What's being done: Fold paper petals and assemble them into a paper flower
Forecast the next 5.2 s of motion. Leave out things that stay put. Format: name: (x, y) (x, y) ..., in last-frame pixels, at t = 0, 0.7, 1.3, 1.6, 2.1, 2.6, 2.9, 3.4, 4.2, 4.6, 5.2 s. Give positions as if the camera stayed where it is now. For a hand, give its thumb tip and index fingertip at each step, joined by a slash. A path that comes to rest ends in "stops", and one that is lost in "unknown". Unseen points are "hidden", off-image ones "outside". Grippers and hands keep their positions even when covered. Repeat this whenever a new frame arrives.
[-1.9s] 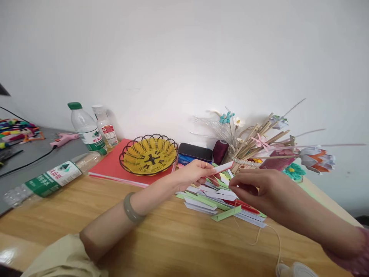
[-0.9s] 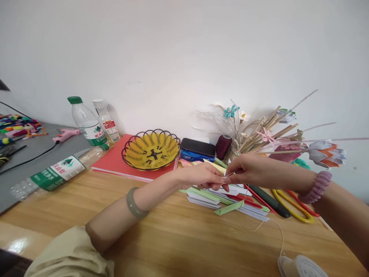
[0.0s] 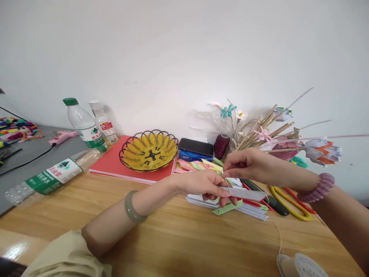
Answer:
bundle of folded white and red paper petals: (234, 192) (223, 179) (226, 181) (235, 191) (231, 163) (226, 155) (224, 156) (229, 180) (232, 159) (218, 169) (224, 158)
beige string: (276, 226) (228, 233) (228, 233) (232, 229) (232, 231) (233, 229) (235, 229) (264, 238) (260, 231) (270, 254) (258, 231)
left hand: (232, 196)/(229, 207) (230, 183)/(230, 189) (227, 185)/(224, 195) (231, 194)/(219, 203) (230, 168)/(230, 177) (222, 159)/(214, 171) (221, 159)/(215, 171) (223, 177)/(217, 185) (226, 162)/(221, 175) (216, 169)/(216, 173) (222, 163)/(218, 165)
right hand: (224, 175)/(230, 181) (226, 176)/(234, 185) (235, 173)/(242, 180) (229, 168)/(241, 178) (237, 170)/(236, 178) (233, 179)/(230, 185) (230, 186)/(226, 189) (244, 169)/(240, 177) (230, 173)/(223, 177) (239, 177)/(232, 185) (223, 169)/(219, 178)

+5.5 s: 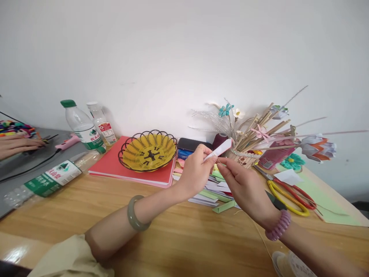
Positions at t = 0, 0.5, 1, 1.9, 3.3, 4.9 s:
bundle of folded white and red paper petals: (218, 152) (221, 157) (228, 165) (203, 222) (206, 235) (206, 234)
beige string: (257, 229) (259, 231) (261, 230) hidden (211, 220) (208, 237)
left hand: (215, 156)/(213, 158) (220, 163)/(216, 164) (233, 176)/(226, 169) (202, 212)/(205, 215) (208, 225)/(208, 227) (204, 229)/(205, 233)
right hand: (218, 165)/(213, 166) (223, 167)/(222, 177) (230, 171)/(237, 185) (211, 210)/(207, 217) (217, 218)/(217, 228) (216, 237)/(213, 245)

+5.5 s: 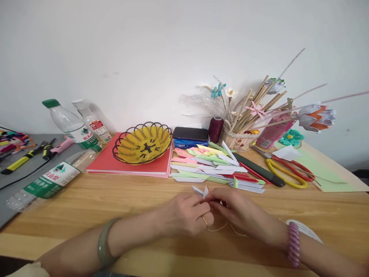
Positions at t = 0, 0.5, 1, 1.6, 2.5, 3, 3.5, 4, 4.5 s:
bundle of folded white and red paper petals: (203, 197) (201, 196) (198, 196) (201, 197) (203, 221) (207, 224) (205, 223) (203, 217) (204, 221)
beige string: (226, 225) (229, 223) (230, 223) (230, 225) (215, 229) (217, 229) (214, 232) (216, 227) (212, 219)
left hand: (207, 214)/(204, 218) (206, 224)/(205, 222) (206, 228)/(205, 224) (207, 226)/(205, 222) (198, 218)/(194, 220) (205, 217)/(203, 224) (201, 216)/(197, 228) (204, 211)/(201, 221) (204, 213)/(203, 211)
right hand: (212, 203)/(203, 207) (209, 204)/(204, 209) (209, 204)/(204, 211) (210, 205)/(209, 212) (219, 214)/(207, 219) (212, 214)/(213, 222) (212, 216)/(215, 222) (212, 214)/(211, 216) (217, 217)/(217, 227)

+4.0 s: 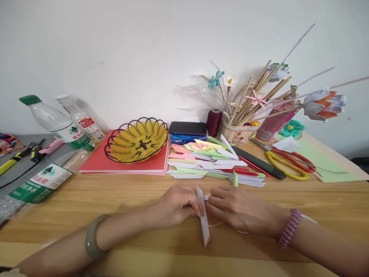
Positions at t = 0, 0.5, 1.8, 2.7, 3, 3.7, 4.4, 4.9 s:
beige string: (217, 225) (212, 217) (245, 241) (206, 206) stops
left hand: (203, 210)/(201, 220) (204, 210)/(203, 208) (203, 208)/(205, 213) (203, 210)/(206, 202) (203, 209)/(203, 203) (202, 209)/(200, 202) (199, 210)/(199, 208) (200, 211)/(202, 210)
right hand: (211, 212)/(211, 213) (217, 214)/(217, 224) (221, 202)/(220, 208) (209, 207)/(209, 217) (210, 210)/(207, 212) (219, 222)/(203, 205) (208, 209)/(205, 212) (210, 207)/(209, 216)

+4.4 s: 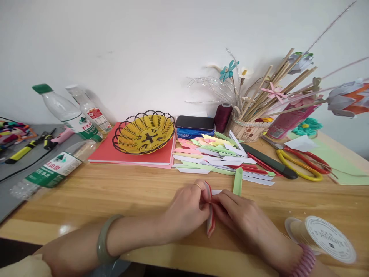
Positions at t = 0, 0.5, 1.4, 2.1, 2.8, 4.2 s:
bundle of folded white and red paper petals: (210, 209) (212, 211) (209, 210) (208, 208) (206, 205) (221, 182)
beige string: (211, 200) (211, 203) (212, 202) (210, 203) (207, 204) (266, 233)
left hand: (205, 204)/(205, 202) (206, 205)/(209, 204) (207, 206)/(208, 209) (207, 197)/(207, 201) (196, 195)/(198, 200) (229, 188)/(222, 191)
right hand: (214, 204)/(211, 207) (216, 202)/(215, 211) (216, 201)/(214, 210) (216, 201)/(214, 210) (216, 203)/(214, 212) (322, 151)/(315, 151)

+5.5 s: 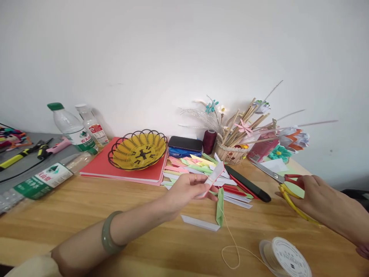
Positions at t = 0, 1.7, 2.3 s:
left hand: (215, 187)/(216, 189) (213, 187)/(223, 191) (215, 189)/(224, 192)

